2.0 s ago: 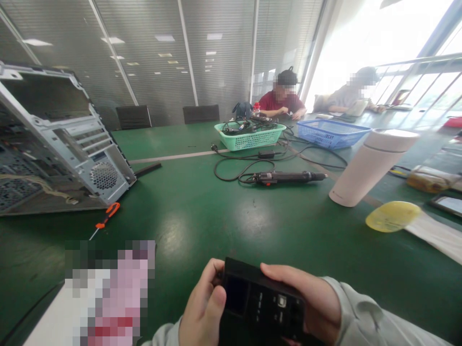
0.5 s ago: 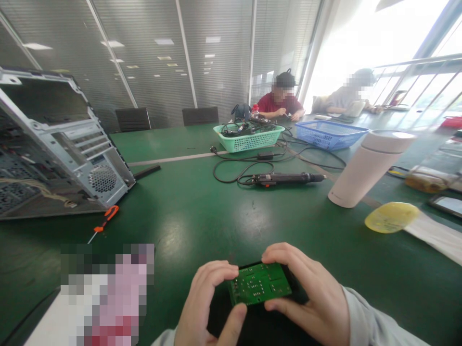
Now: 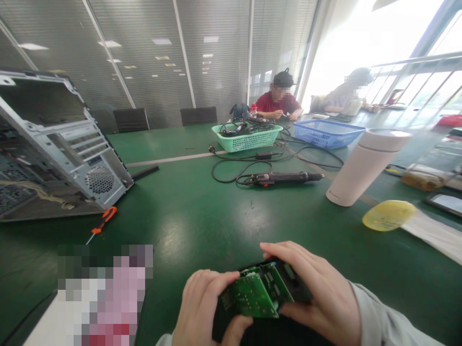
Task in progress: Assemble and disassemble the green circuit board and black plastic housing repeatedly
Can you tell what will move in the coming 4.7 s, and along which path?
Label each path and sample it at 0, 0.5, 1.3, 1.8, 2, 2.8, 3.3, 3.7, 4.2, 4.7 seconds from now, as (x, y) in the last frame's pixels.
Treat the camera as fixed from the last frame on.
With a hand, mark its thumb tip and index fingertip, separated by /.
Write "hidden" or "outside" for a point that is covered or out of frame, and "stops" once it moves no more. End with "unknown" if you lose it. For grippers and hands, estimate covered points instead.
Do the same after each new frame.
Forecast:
green circuit board with display: (253, 293) (220, 262) (214, 271) (213, 271) (213, 271) (212, 256) (232, 273) (240, 302) (319, 228) (382, 220)
black plastic housing: (289, 281) (274, 270) (274, 283) (309, 233) (351, 234) (365, 238) (353, 230) (367, 248) stops
left hand: (243, 310)/(237, 278) (205, 268)/(217, 264) (206, 264)/(225, 265) (208, 264)/(226, 265) (204, 263)/(225, 265) (200, 257)/(220, 257) (230, 284)/(222, 268) (238, 310)/(242, 290) (230, 298)/(232, 265) (223, 292)/(234, 273)
right hand: (269, 302)/(258, 251) (273, 288)/(262, 245) (270, 263)/(247, 288) (307, 239)/(304, 220) (346, 235)/(347, 221) (364, 244)/(368, 217) (341, 256)/(341, 225) (257, 321)/(240, 280) (323, 241)/(322, 218) (378, 228)/(380, 213)

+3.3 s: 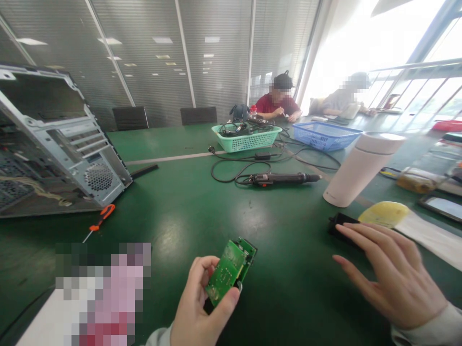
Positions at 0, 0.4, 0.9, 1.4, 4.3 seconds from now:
green circuit board with display: (230, 271) (238, 299) (315, 227) (377, 221) (360, 239)
black plastic housing: (348, 229) (361, 247) stops
left hand: (228, 282)/(220, 265) (235, 307)/(240, 287) (228, 295)/(230, 263) (221, 289)/(232, 270) (217, 289)/(229, 267)
right hand: (336, 255)/(337, 224) (254, 317)/(238, 277) (319, 240)/(318, 218) (373, 229)/(375, 214) (352, 254)/(351, 230)

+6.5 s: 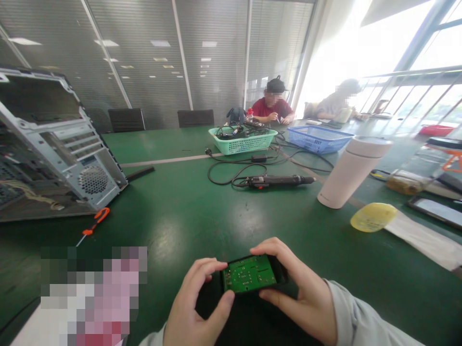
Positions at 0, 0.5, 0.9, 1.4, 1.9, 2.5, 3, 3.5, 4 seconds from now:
green circuit board with display: (249, 275) (253, 279) (253, 288) (242, 285) (209, 269) (210, 271) (210, 271) (211, 272) (208, 257)
black plastic housing: (279, 273) (283, 280) (286, 290) (282, 279) (264, 269) (263, 261) (253, 263) (344, 228) (352, 231)
left hand: (222, 287)/(225, 268) (224, 291)/(228, 276) (232, 303)/(232, 271) (228, 301)/(224, 273) (198, 265)/(215, 267) (198, 264)/(217, 263) (198, 265)/(216, 263) (196, 266)/(215, 263) (200, 259)/(207, 256)
right hand: (266, 289)/(249, 258) (254, 300)/(251, 264) (252, 310)/(248, 272) (254, 312)/(248, 252) (261, 281)/(256, 253) (262, 249)/(245, 267) (264, 263)/(252, 246) (344, 224)/(349, 229) (337, 222)/(346, 213)

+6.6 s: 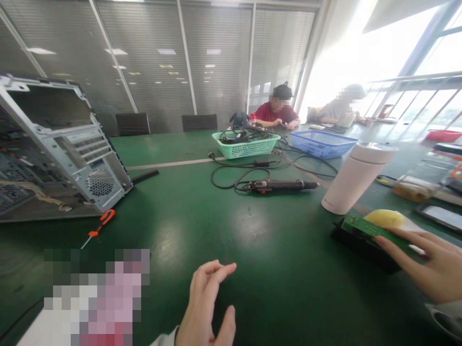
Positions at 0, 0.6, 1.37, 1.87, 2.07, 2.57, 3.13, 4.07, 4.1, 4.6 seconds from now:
green circuit board with display: (375, 233) (348, 240) (303, 253) (244, 279) (244, 282) (247, 288) (255, 286) (260, 293) (260, 294) (252, 316)
black plastic housing: (365, 250) (344, 252) (308, 256) (250, 289) (251, 300) (263, 298) (287, 290) (292, 294) (292, 294) (255, 274)
left hand: (220, 302)/(235, 269) (221, 302)/(236, 270) (224, 305)/(235, 269) (223, 297)/(223, 267) (224, 300)/(223, 265) (207, 282)/(227, 275) (229, 303)/(227, 266) (235, 310)/(234, 291) (235, 311)/(233, 291) (235, 313)/(240, 297)

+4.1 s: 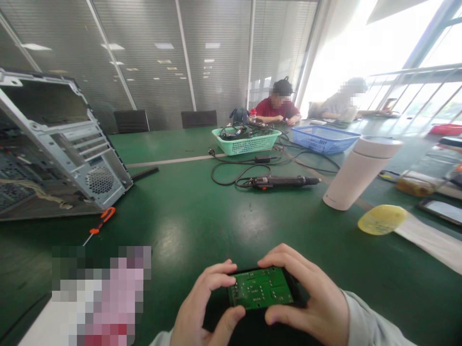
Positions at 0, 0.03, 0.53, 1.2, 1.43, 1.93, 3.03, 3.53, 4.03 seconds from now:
green circuit board with display: (261, 288) (261, 289) (254, 311) (220, 272) (216, 270) (215, 267) (217, 262) (227, 267) (238, 295)
black plastic housing: (295, 289) (294, 290) (256, 270) (268, 263) (269, 260) (275, 276) (351, 235) (362, 245) (362, 245)
left hand: (236, 306)/(235, 286) (236, 307)/(235, 287) (237, 308)/(241, 293) (207, 264)/(234, 268) (205, 261)/(231, 265) (206, 262)/(227, 263) (205, 262)/(224, 260) (219, 272)/(220, 258) (246, 311)/(241, 282)
right hand: (262, 320)/(256, 268) (262, 322)/(256, 268) (274, 308)/(247, 288) (265, 272)/(260, 247) (268, 252)/(265, 248) (270, 262)/(251, 286) (340, 229)/(345, 219) (284, 256)/(274, 248) (257, 323)/(247, 269)

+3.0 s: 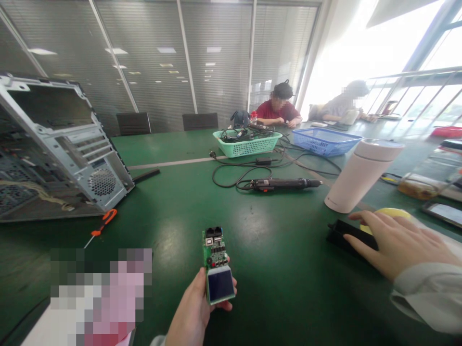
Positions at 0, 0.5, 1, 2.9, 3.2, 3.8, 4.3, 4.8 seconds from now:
green circuit board with display: (218, 265) (229, 271) (240, 300) (377, 226) (380, 234) (385, 244) (317, 238) (254, 265)
black plastic housing: (354, 239) (366, 249) (366, 249) (366, 249) (366, 249) (378, 254) (316, 241) (260, 273)
left hand: (206, 265)/(226, 263) (221, 276)/(222, 261) (248, 316)/(242, 286) (239, 327)/(239, 273) (239, 329)/(244, 281) (235, 323)/(243, 281) (235, 319)/(238, 270) (229, 303)/(223, 261)
right hand: (342, 233)/(348, 223) (286, 260)/(276, 252) (259, 328)/(249, 273) (369, 232)/(372, 219) unknown

